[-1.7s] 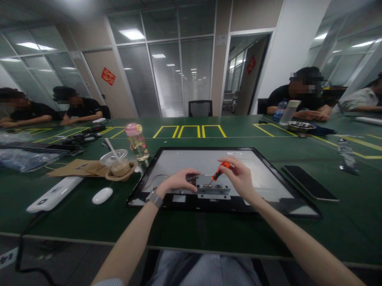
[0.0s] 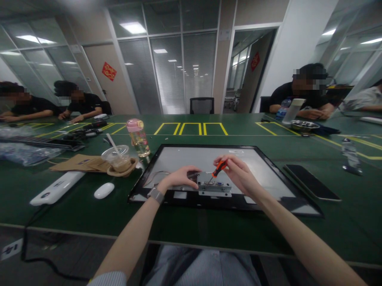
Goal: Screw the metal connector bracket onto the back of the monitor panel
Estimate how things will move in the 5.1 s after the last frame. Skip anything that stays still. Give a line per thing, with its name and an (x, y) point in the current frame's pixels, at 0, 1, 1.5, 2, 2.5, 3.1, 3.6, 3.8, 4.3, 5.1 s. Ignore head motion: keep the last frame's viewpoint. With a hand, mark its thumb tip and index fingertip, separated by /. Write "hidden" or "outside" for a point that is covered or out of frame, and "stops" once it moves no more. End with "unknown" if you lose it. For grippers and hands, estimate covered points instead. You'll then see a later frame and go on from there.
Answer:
right hand: (228, 161)/(222, 161) (224, 165)/(219, 161) (224, 166)/(220, 163) (222, 167)/(218, 161) (222, 167)/(218, 160) (224, 165)/(218, 154) (224, 165)/(218, 155) (223, 165)/(218, 155) (223, 165)/(218, 154) (226, 164)/(218, 152)

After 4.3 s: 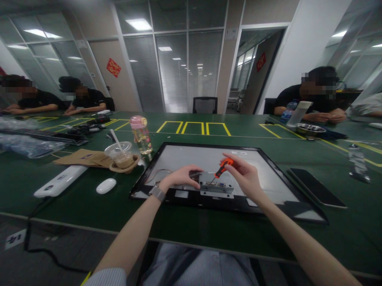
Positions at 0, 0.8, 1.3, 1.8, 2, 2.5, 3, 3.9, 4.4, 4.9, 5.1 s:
right hand: (226, 166)/(222, 155) (229, 165)/(222, 152) (230, 164)/(222, 153) (228, 167)/(221, 153) (226, 167)/(222, 153) (229, 166)/(221, 158) (233, 161)/(227, 161) (227, 166)/(221, 157) (226, 167)/(221, 160) (225, 168)/(222, 161) (228, 165)/(223, 154)

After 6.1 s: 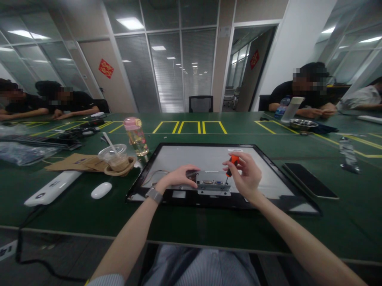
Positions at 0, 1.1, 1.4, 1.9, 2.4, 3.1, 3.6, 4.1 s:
right hand: (229, 163)/(230, 156) (235, 153)/(231, 155) (232, 157)/(229, 158) (232, 154)/(226, 152) (232, 155)/(225, 151) (231, 157)/(228, 157) (232, 157)/(225, 152) (237, 158)/(231, 151)

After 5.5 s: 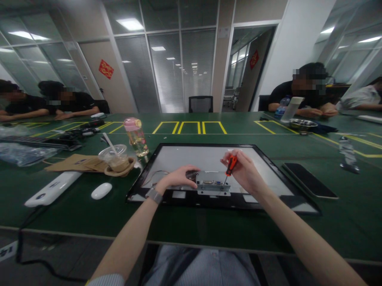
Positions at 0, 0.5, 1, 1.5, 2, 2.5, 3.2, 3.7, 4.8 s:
right hand: (236, 153)/(232, 157) (233, 155)/(229, 156) (223, 162)/(224, 152) (236, 157)/(228, 151) (232, 160)/(228, 152) (227, 160)/(226, 152) (229, 159)/(228, 155) stops

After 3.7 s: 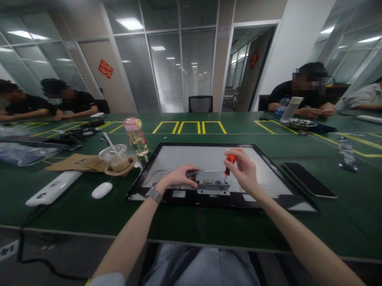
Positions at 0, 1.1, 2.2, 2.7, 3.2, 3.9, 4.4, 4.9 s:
right hand: (226, 161)/(224, 156) (229, 160)/(225, 156) (230, 159)/(228, 154) (231, 159)/(228, 154) (232, 157)/(230, 153) (234, 158)/(229, 154) (232, 161)/(226, 158) (231, 156)/(225, 154)

